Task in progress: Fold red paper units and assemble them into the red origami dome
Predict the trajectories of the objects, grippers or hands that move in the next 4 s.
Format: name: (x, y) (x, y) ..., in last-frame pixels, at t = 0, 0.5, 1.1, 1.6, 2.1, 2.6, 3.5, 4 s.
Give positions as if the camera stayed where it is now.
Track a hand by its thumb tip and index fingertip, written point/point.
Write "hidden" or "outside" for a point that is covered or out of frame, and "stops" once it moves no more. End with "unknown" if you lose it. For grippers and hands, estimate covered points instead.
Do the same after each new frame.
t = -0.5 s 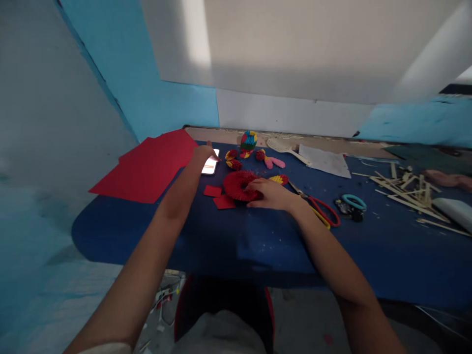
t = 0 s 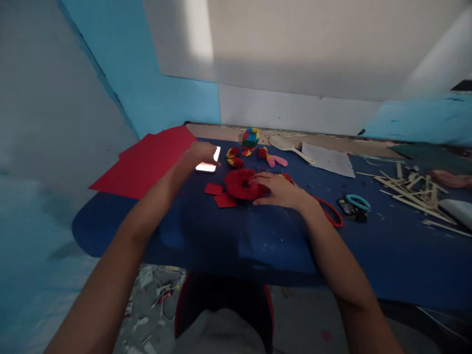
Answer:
small red paper square: (213, 189) (215, 189) (250, 174) (248, 176) (248, 178) (248, 179) (245, 178) (243, 176)
right hand: (253, 202)/(248, 186) (268, 178)/(264, 171) (257, 176)/(254, 178) (252, 181)/(251, 171) (250, 179)/(250, 179) (250, 182)/(253, 180) (243, 189)/(246, 180) (247, 185)/(243, 187)

